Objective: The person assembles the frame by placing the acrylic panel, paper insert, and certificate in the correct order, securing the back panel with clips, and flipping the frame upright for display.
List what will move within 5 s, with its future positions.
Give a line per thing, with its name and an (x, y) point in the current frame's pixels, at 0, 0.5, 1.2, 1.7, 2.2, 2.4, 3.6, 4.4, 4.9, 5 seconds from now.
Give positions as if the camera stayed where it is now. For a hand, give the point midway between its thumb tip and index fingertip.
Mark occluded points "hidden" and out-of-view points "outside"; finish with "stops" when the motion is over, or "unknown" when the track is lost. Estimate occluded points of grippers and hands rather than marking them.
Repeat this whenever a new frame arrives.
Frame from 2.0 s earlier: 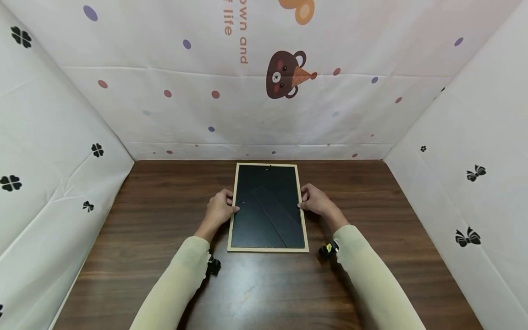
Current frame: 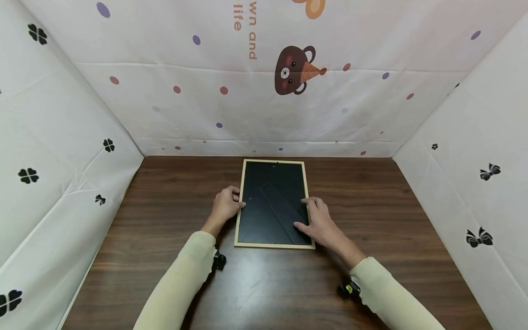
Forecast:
left hand: (243, 199) (243, 198) (243, 198) (243, 198) (243, 198) (243, 199) (243, 198) (243, 200) (242, 207) (241, 209)
right hand: (301, 213) (282, 233) (274, 239) (272, 237) (272, 238) (272, 237) (301, 208) (309, 201) stops

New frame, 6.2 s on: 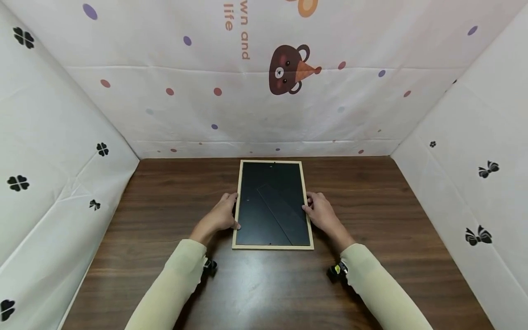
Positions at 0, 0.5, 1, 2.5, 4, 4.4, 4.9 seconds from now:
left hand: (240, 211) (239, 212) (237, 215) (238, 215) (240, 169) stops

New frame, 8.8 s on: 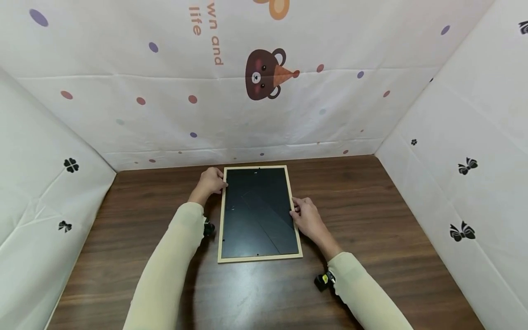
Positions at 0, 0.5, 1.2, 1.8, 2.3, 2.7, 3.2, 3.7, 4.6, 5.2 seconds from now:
left hand: (225, 181) (245, 170) (256, 176) (256, 176) (256, 177) (253, 177) (224, 183) (220, 206) (220, 210) (221, 213)
right hand: (293, 206) (293, 206) (292, 210) (292, 209) (292, 209) (292, 209) (292, 209) (292, 211) (293, 214) (274, 227)

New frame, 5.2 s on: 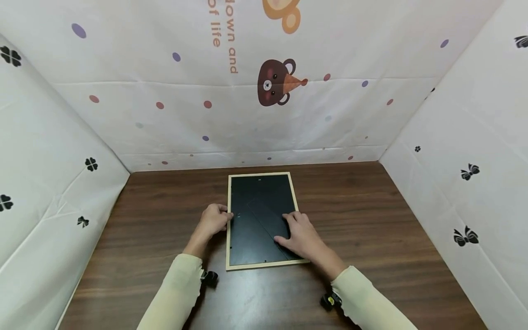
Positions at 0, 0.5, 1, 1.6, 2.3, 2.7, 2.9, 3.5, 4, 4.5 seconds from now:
wooden picture frame with black back and stand: (264, 218) (264, 218) (264, 217) (264, 210) (257, 203) (254, 198) (253, 195) (254, 188) (259, 183) (264, 183)
left hand: (231, 213) (228, 213) (229, 212) (232, 201) (239, 181) (247, 170) (252, 168) (257, 169) (259, 172) (263, 175)
right hand: (281, 228) (275, 227) (276, 225) (279, 218) (281, 212) (283, 210) (281, 212) (264, 217) stops

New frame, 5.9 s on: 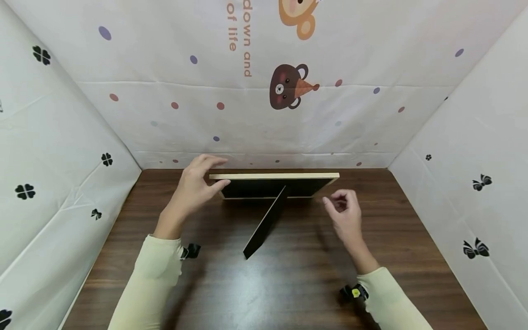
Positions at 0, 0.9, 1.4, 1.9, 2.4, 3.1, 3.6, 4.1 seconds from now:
left hand: (229, 173) (219, 171) (222, 164) (224, 151) (236, 146) (246, 142) (255, 142) (261, 145)
right hand: (331, 198) (333, 182) (334, 192) (326, 207) (316, 219) (292, 232) (276, 241) (261, 243)

